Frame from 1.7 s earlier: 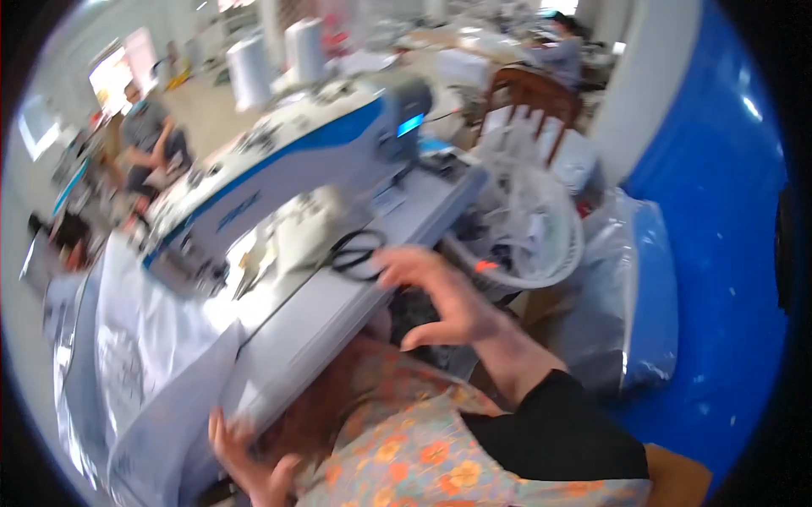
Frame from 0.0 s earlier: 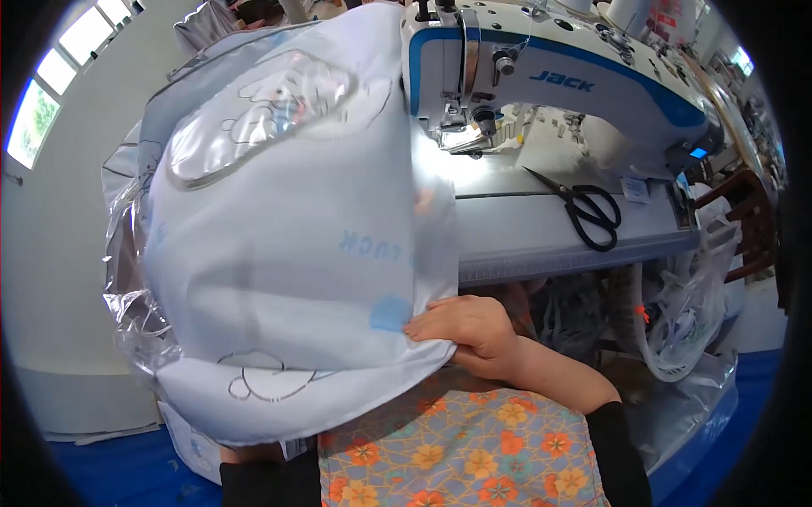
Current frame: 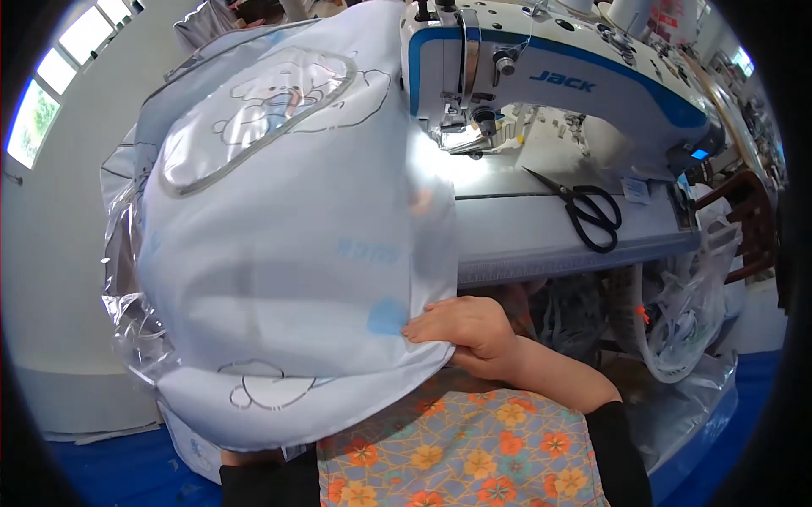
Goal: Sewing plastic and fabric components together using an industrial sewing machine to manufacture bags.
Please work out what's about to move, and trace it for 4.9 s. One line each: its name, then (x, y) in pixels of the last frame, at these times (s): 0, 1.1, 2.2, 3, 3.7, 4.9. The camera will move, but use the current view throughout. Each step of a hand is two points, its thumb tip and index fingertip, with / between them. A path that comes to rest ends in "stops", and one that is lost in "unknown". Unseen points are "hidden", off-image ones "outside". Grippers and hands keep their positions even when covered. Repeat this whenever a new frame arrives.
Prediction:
printed fabric bag with clear plastic panel and gray handles: (282, 228) (285, 212) (237, 189) (260, 255) (284, 218) (269, 158)
left hand: (284, 335)/(263, 320) (308, 310)/(292, 287) (217, 312)/(224, 302) (222, 312)/(208, 293) (256, 296)/(270, 296) (325, 261)/(300, 228)
right hand: (436, 344)/(415, 335) (443, 270)/(428, 264) (413, 210)/(391, 184) (432, 392)/(422, 391) (443, 335)/(440, 326) (402, 217)/(397, 190)

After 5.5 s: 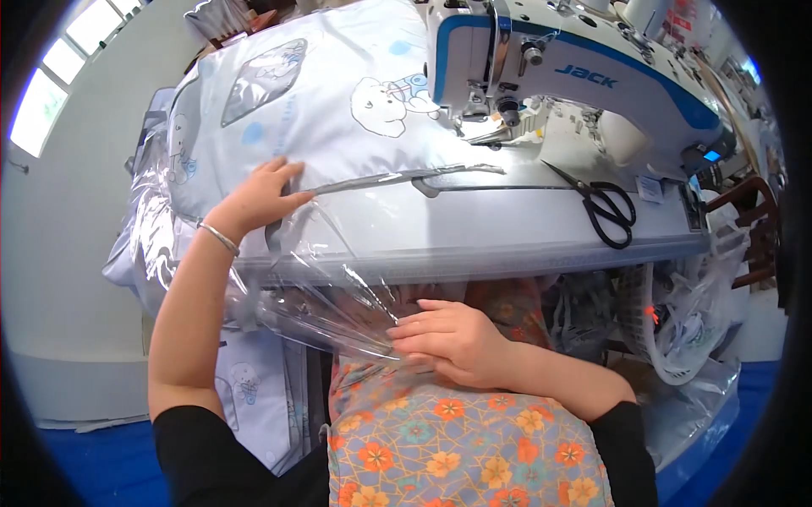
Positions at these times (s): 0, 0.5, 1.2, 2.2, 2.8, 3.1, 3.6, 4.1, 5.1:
printed fabric bag with clear plastic panel and gray handles: (285, 171) (308, 170) (308, 157) (311, 143) (291, 141) (275, 148) (273, 140) (274, 177) (288, 236)
left hand: (308, 194)/(301, 167) (457, 188)/(468, 167) (457, 172)/(464, 153) (459, 176)/(463, 159) (250, 205)/(241, 178) (172, 290)/(164, 293) (162, 269)/(166, 284) (143, 297)/(151, 285) (111, 382)/(121, 367)
right hand: (406, 355)/(395, 343) (397, 356)/(390, 343) (428, 311)/(418, 301) (456, 293)/(449, 289) (470, 292)/(458, 275) (418, 328)/(412, 291) (384, 280)/(389, 277) (401, 360)/(389, 365) (447, 371)/(442, 385)

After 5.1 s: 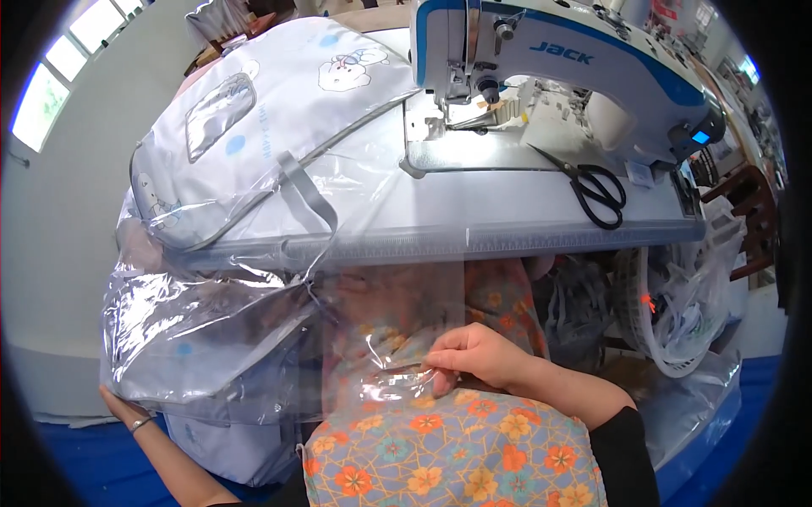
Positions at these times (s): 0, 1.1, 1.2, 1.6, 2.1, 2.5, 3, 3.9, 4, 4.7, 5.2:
printed fabric bag with clear plastic panel and gray handles: (273, 228) (281, 218) (282, 217) (282, 206) (284, 197) (262, 214) (247, 231) (255, 208) (233, 218) (250, 205) (252, 226)
left hand: (102, 379)/(112, 365) (112, 365)/(121, 349) (111, 362)/(120, 347) (111, 344)/(119, 333) (104, 312)/(115, 303) (105, 308)/(111, 297) (224, 353)/(216, 344) (100, 277)/(117, 261) (100, 279)/(110, 268) (84, 287)/(91, 278) (89, 277)/(97, 264)
right hand: (429, 358)/(425, 372) (444, 327)/(438, 341) (449, 327)/(442, 342) (453, 308)/(444, 324) (443, 314)/(427, 319) (442, 330)/(425, 327) (454, 327)/(436, 326) (420, 374)/(394, 373) (416, 377)/(393, 378) (422, 358)/(403, 346) (416, 342)/(399, 328)

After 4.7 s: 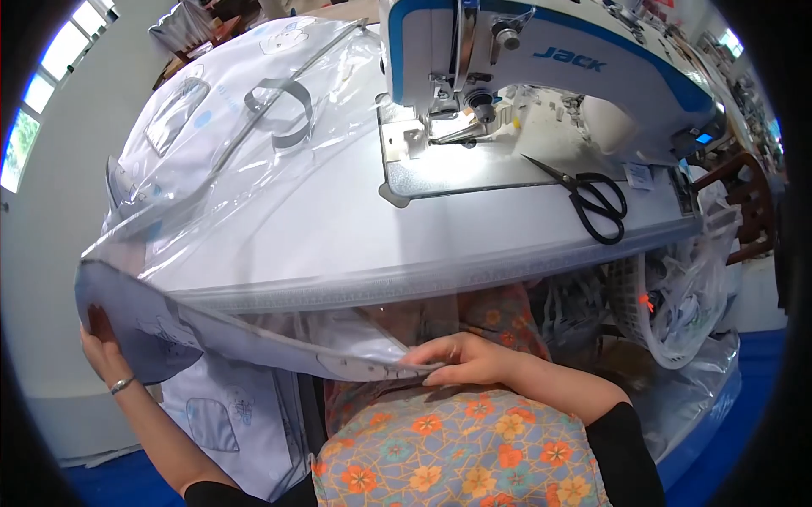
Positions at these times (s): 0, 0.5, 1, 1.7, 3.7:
printed fabric bag with clear plastic panel and gray handles: (241, 222) (245, 242) (259, 236) (277, 223) (282, 198)
left hand: (86, 314)/(90, 304) (89, 303)/(95, 289) (391, 286)/(400, 226) (436, 209)/(444, 172) (441, 180)/(423, 151)
right hand: (427, 378)/(408, 367) (421, 361)/(402, 345) (414, 381)/(394, 366) (420, 344)/(405, 341) (497, 133)/(499, 114)

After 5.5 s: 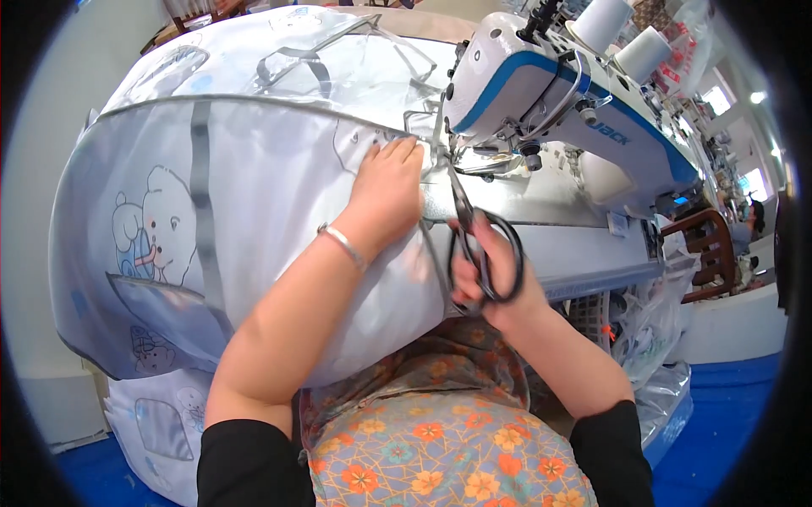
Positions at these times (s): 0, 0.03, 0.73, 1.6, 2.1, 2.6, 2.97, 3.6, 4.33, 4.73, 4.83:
printed fabric bag with clear plastic panel and gray handles: (254, 196) (252, 194) (241, 208) (185, 83) outside hidden hidden hidden hidden hidden hidden
black scissors: (476, 238) (486, 247) (577, 238) stops
printed fabric panel with window pocket: (162, 428) (162, 428) (162, 428) (162, 428) (162, 428) (162, 428) (162, 428) (162, 428) (171, 403) (169, 404) (157, 412)
left hand: (419, 184)/(417, 149) (417, 189)/(413, 153) (75, 265)/(45, 247) outside (333, 33)/outside unknown
right hand: (479, 212)/(451, 228) (490, 228)/(469, 234) (440, 307)/(404, 289) (262, 249)/(250, 236) (334, 132)/(363, 71) unknown

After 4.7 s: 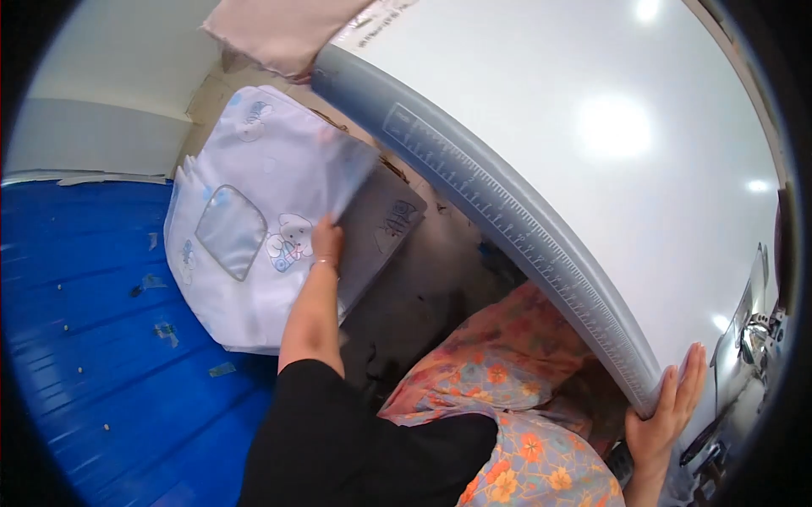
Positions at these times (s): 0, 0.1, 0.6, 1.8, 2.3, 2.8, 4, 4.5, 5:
printed fabric panel with window pocket: (266, 222) (246, 223) (687, 99) (605, 165) (649, 237) (628, 206) hidden (598, 129) (598, 129)
left hand: (332, 222)/(328, 213) (283, 213)/(288, 214) unknown
right hand: (659, 401)/(676, 361) (662, 397)/(680, 357) (605, 388)/(637, 341) outside unknown

